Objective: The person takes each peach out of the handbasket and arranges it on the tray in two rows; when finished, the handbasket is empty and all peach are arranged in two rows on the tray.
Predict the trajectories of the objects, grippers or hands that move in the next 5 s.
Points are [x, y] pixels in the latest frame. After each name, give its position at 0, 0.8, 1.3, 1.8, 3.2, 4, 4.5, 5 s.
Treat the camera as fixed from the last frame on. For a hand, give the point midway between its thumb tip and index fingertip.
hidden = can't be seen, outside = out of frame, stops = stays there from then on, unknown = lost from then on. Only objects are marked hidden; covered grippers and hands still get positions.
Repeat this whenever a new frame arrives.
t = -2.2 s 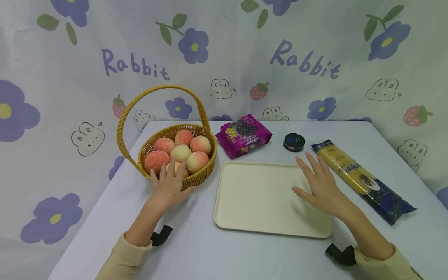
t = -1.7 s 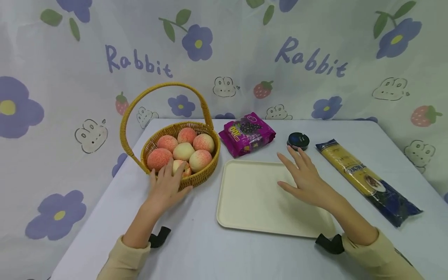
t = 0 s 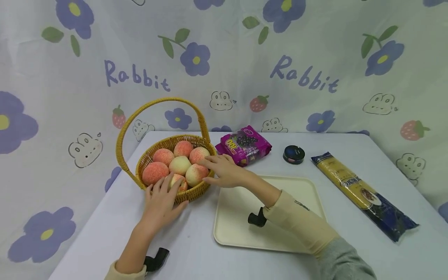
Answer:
pink and cream peach: [196, 175] [196, 175] [194, 174] [194, 173] [192, 167] [196, 164] [206, 162] [229, 165]
right hand: [195, 172] [182, 175] [181, 178] [180, 177] [180, 168] [184, 167] [194, 166] [217, 171]

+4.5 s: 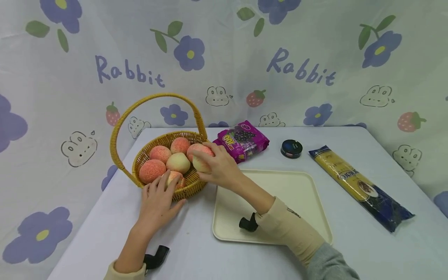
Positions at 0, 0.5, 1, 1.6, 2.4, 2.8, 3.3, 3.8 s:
pink and cream peach: [203, 159] [225, 162] [243, 166] [263, 169] [283, 175] [291, 176] [296, 176] [296, 178]
right hand: [191, 163] [214, 167] [232, 172] [252, 175] [272, 180] [281, 181] [285, 181] [283, 178]

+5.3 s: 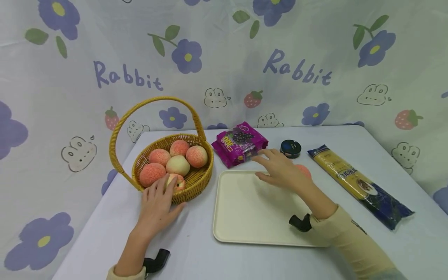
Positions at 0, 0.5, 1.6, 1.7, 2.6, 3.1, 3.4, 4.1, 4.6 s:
left hand: [175, 193] [168, 191] [164, 190] [164, 190] [164, 191] [163, 193] stops
right hand: [250, 167] [233, 172] [200, 180] [197, 180] [169, 193] [165, 187] [161, 186] [158, 187] [165, 185]

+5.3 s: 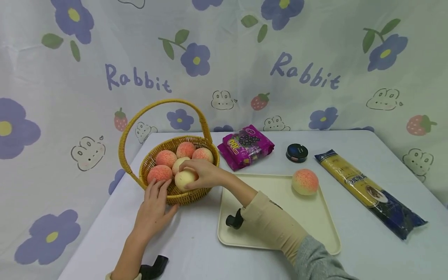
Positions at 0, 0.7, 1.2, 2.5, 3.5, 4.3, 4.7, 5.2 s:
pink and cream peach: [186, 180] [188, 178] [192, 176] [199, 173] [237, 174] [260, 176] [270, 175] [274, 176]
right hand: [177, 181] [179, 179] [182, 176] [187, 180] [227, 183] [251, 184] [260, 183] [266, 183]

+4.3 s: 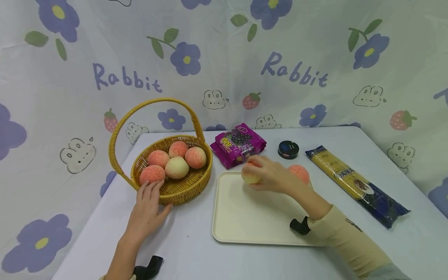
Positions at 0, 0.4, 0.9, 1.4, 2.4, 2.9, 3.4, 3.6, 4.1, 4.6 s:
pink and cream peach: [253, 173] [262, 172] [267, 173] [270, 174] [275, 180] stops
right hand: [244, 181] [254, 180] [259, 180] [261, 181] [259, 181] [253, 178] [240, 174] [232, 172] [214, 171] [203, 169]

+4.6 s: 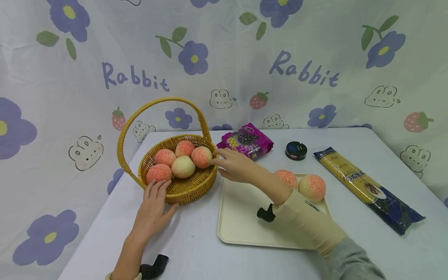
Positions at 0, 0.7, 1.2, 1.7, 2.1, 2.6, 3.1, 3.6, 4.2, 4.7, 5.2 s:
pink and cream peach: [202, 157] [202, 157] [202, 157] [201, 157] [201, 158] [201, 158] [200, 158] [198, 156] [198, 154] [204, 157] [216, 157]
right hand: [209, 169] [196, 170] [193, 167] [191, 164] [189, 163] [189, 161] [186, 161] [184, 158] [185, 158] [192, 161] [204, 162]

